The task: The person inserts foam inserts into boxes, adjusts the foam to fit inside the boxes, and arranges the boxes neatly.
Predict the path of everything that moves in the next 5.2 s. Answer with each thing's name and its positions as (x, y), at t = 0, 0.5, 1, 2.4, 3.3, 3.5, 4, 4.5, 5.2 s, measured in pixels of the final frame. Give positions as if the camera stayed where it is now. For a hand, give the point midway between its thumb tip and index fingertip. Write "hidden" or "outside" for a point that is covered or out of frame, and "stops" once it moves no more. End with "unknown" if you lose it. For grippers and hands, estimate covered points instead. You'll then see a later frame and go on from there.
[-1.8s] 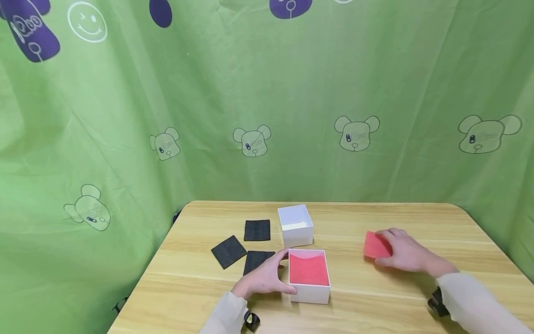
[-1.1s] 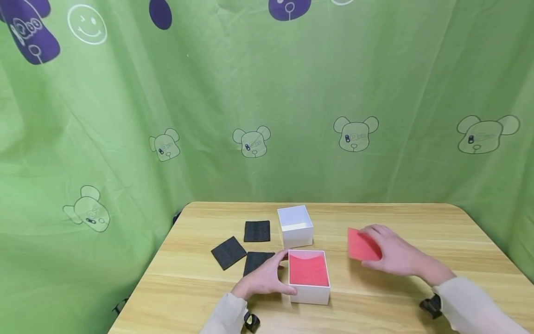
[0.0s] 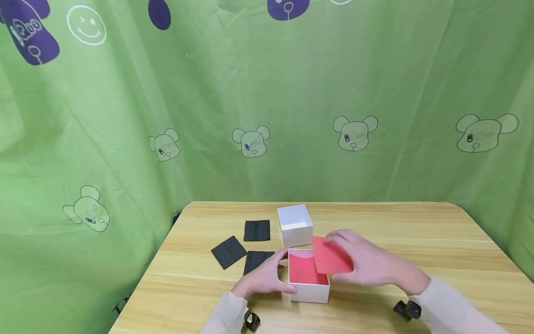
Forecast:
red foam square: (332, 255) (320, 261) (312, 264) (306, 266) stops
right hand: (338, 257) (327, 262) (320, 265) (312, 267) (309, 268) (309, 269) (309, 268) (314, 268) (322, 269)

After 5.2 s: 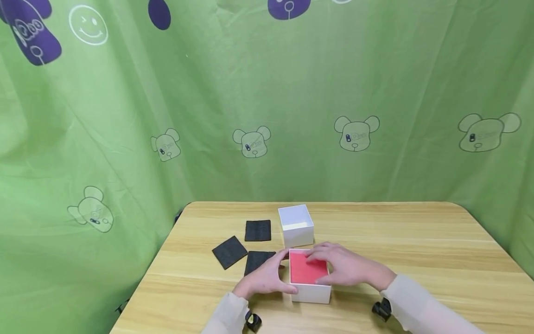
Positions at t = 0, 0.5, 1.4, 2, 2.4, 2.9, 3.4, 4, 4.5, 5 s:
left hand: (311, 266) (311, 266) (310, 266) (311, 267) (311, 265) (303, 262) (282, 257) (282, 260) unknown
right hand: (322, 269) (327, 269) (331, 275) (331, 274) (330, 273) (332, 264) (330, 226) (319, 213) (315, 213) (314, 214)

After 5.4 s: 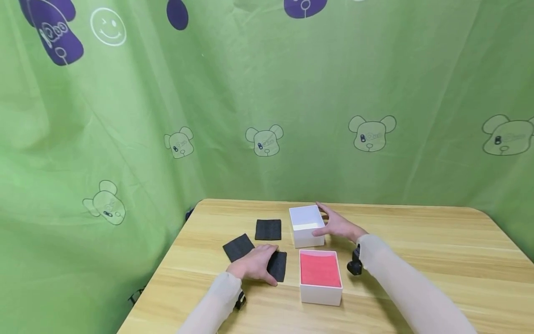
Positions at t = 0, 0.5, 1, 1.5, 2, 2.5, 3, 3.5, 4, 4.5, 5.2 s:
black foam square: (276, 265) (277, 262) (279, 265) (277, 265) (274, 248) (280, 221) (295, 212) (304, 214) stops
left hand: (291, 262) (293, 259) (292, 262) (291, 264) (290, 246) (296, 221) (311, 213) (320, 215) (321, 215) (325, 215) (325, 216)

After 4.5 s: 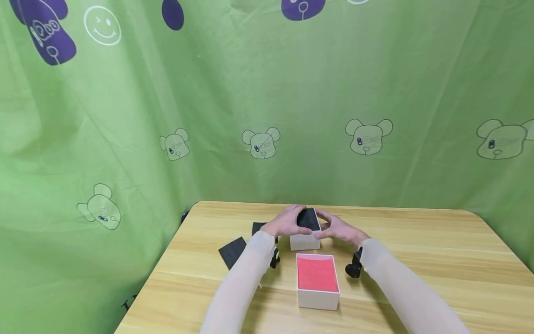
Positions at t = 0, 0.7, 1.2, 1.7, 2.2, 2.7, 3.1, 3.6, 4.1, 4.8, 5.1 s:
left hand: (322, 218) (322, 219) (323, 218) (320, 217) (316, 217) (310, 218) (307, 217) (309, 219) (317, 221) (323, 221) (322, 221)

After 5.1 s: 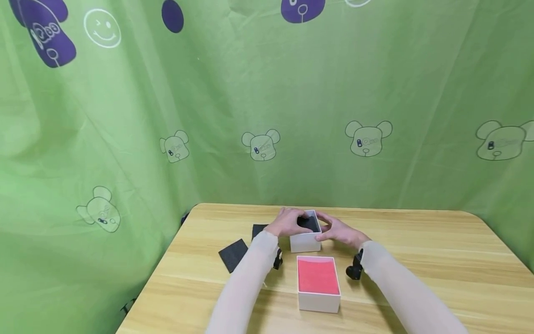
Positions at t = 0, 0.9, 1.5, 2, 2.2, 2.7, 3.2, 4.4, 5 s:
black foam square: (234, 255) (234, 255) (234, 255) (234, 255) (244, 254) (244, 254) (244, 255) (284, 224) (304, 220)
left hand: (322, 223) (306, 218) (270, 237) (260, 249) (259, 251) (256, 249) (256, 251) (293, 220) (314, 219)

